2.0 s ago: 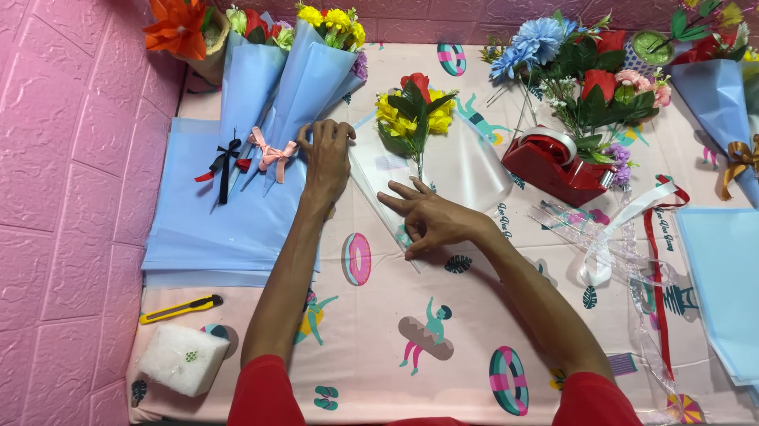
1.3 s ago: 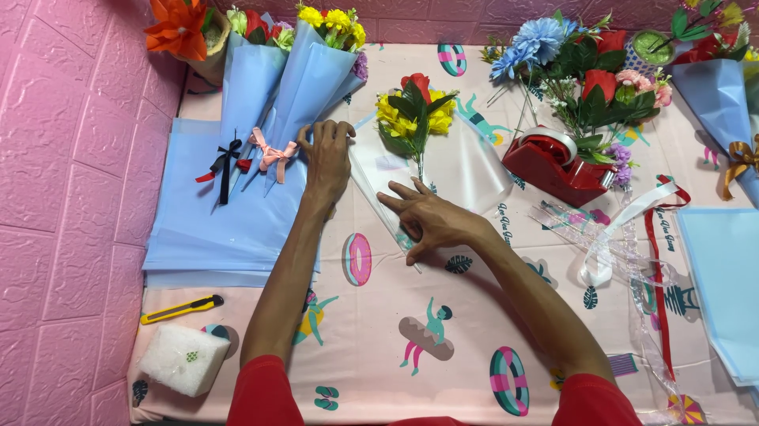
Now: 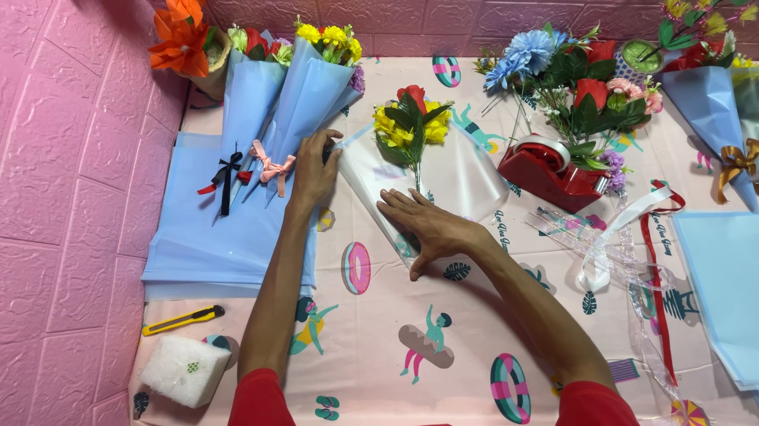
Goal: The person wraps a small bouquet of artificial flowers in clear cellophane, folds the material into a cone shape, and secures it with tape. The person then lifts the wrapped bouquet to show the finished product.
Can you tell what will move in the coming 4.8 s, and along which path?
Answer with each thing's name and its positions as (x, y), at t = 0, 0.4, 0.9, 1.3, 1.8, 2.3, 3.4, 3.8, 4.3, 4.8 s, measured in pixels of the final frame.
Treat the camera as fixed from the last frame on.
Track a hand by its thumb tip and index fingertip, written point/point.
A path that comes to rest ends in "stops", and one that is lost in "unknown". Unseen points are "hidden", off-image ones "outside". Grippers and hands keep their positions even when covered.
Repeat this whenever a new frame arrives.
left hand: (340, 152)/(341, 137) (344, 143)/(354, 135) (350, 148)/(357, 143) (350, 148)/(357, 144) (354, 152)/(357, 155) (373, 183)/(355, 153) (379, 189)/(356, 153) (377, 187)/(355, 153) (380, 187)/(360, 158) (381, 193)/(366, 157)
right hand: (410, 287)/(377, 204) (408, 287)/(373, 209) (406, 290)/(375, 200) (408, 287)/(369, 213) (408, 288)/(370, 216) (409, 288)/(371, 205) (398, 270)/(373, 212) (407, 292)/(373, 205) stops

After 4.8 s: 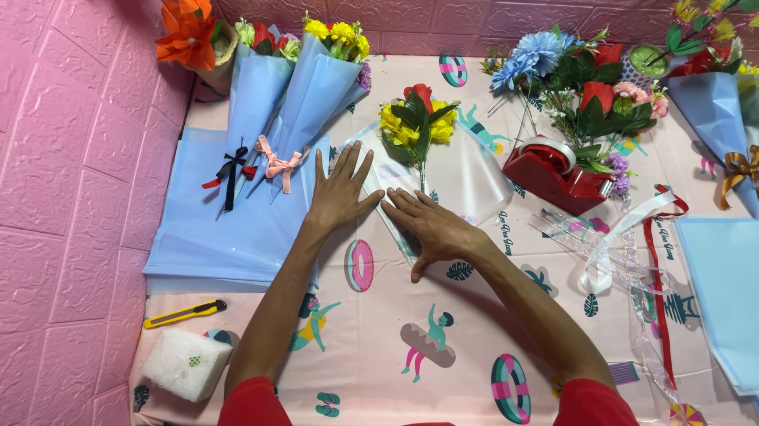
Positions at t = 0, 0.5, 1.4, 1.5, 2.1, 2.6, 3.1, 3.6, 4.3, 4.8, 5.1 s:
left hand: (387, 191)/(372, 154) (390, 191)/(372, 156) (390, 195)/(371, 154) (391, 195)/(370, 154) (393, 202)/(367, 155) (401, 223)/(369, 154) stops
right hand: (411, 288)/(380, 203) (409, 290)/(382, 202) (401, 277)/(387, 208) (406, 287)/(385, 207) (409, 289)/(392, 215) (423, 259)/(398, 192) (595, 168)/(594, 169) (602, 178)/(605, 186) (615, 194)/(616, 197) (620, 196)/(602, 172) (624, 192)/(607, 169)

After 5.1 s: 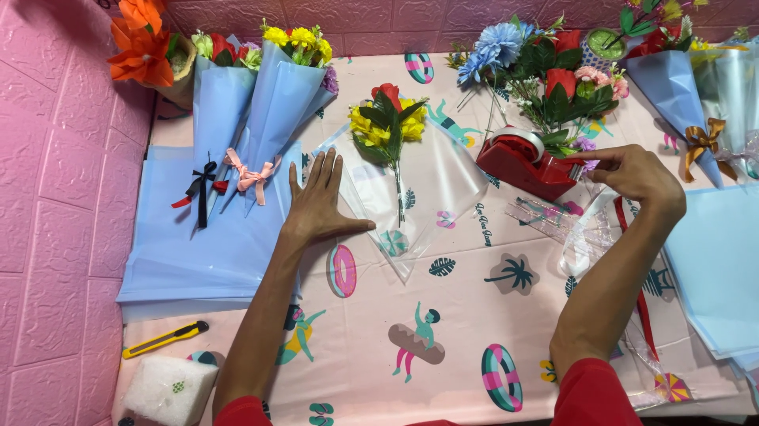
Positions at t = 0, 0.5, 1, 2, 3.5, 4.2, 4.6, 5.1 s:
piece of clear tape: (582, 169) (541, 122) (399, 154) (321, 129) (323, 132) (332, 142) hidden hidden
right hand: (592, 176)/(574, 155) (545, 123)/(541, 116) (407, 180)/(399, 146) (332, 146)/(314, 123) (338, 150)/(323, 122) (340, 135)/(335, 146) (341, 156)/(342, 155) (357, 176)/(358, 179)

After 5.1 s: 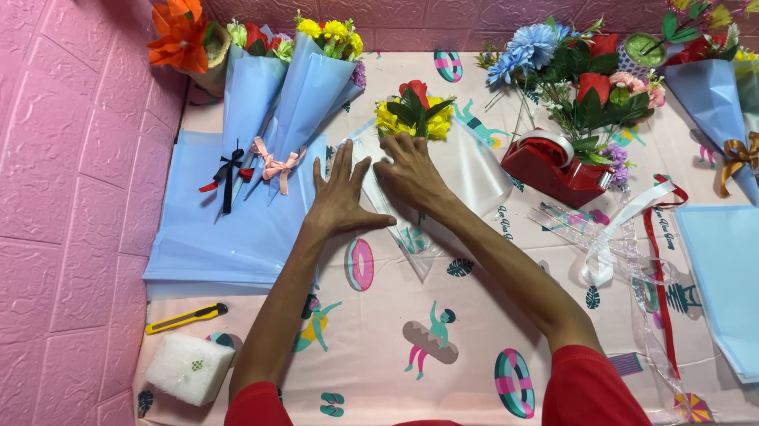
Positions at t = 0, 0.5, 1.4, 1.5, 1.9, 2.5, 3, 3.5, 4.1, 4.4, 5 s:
left hand: (400, 224)/(371, 160) (397, 225)/(370, 161) (391, 199)/(364, 152) (390, 200)/(363, 152) (385, 195)/(360, 150) (374, 175)/(343, 133) (387, 205)/(353, 143) (391, 204)/(356, 147) (397, 200)/(368, 142) (412, 214)/(407, 160) (421, 222)/(424, 183)
right hand: (382, 170)/(383, 173) (389, 220)/(381, 189) (399, 258)/(375, 189) (400, 255)/(373, 189) (408, 283)/(368, 195) (409, 285)/(370, 193) (406, 278)/(379, 196) (402, 265)/(386, 202) (427, 209)/(423, 185) (508, 163)/(510, 136) (478, 164)/(486, 130)

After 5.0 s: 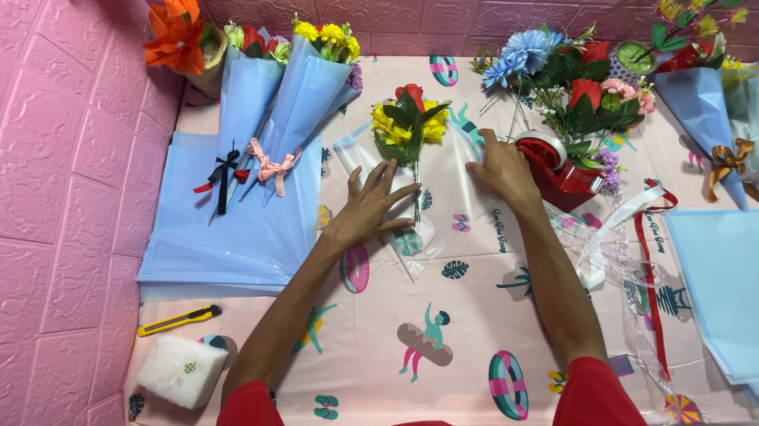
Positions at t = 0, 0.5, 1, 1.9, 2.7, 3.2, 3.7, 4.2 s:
clear cellophane sheet: (415, 189) (412, 189) (407, 189) (400, 189) stops
left hand: (416, 224)/(419, 185) (413, 222)/(417, 192) (407, 216)/(410, 191) (401, 223)/(407, 190) stops
right hand: (473, 167)/(480, 134) (461, 166)/(468, 143) (459, 173)/(473, 152) (441, 169)/(460, 143) (449, 190)/(472, 148) (462, 177)/(465, 178) (459, 172)/(463, 170) (456, 227)/(433, 150)

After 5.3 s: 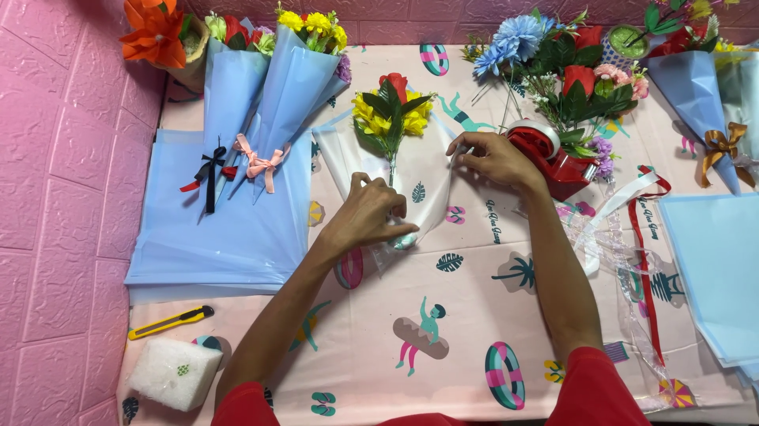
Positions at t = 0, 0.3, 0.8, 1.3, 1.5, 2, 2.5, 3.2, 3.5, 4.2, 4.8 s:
left hand: (417, 230)/(399, 221) (411, 246)/(398, 234) (387, 254)/(395, 238) (377, 263)/(395, 225) (378, 267)/(396, 226) (374, 265)/(396, 235) (375, 262)/(398, 244) (381, 262)/(400, 249) (382, 264)/(402, 252) (400, 252)/(422, 227) (388, 268)/(390, 262)
right hand: (457, 160)/(448, 156) (457, 144)/(455, 152) (457, 144)/(454, 145) (458, 141)/(462, 146) (457, 143)/(463, 148) (457, 142)/(462, 146) (462, 144)/(464, 145) (450, 169)/(457, 159) (437, 181)/(461, 155) (420, 195)/(459, 150) (428, 194)/(461, 158)

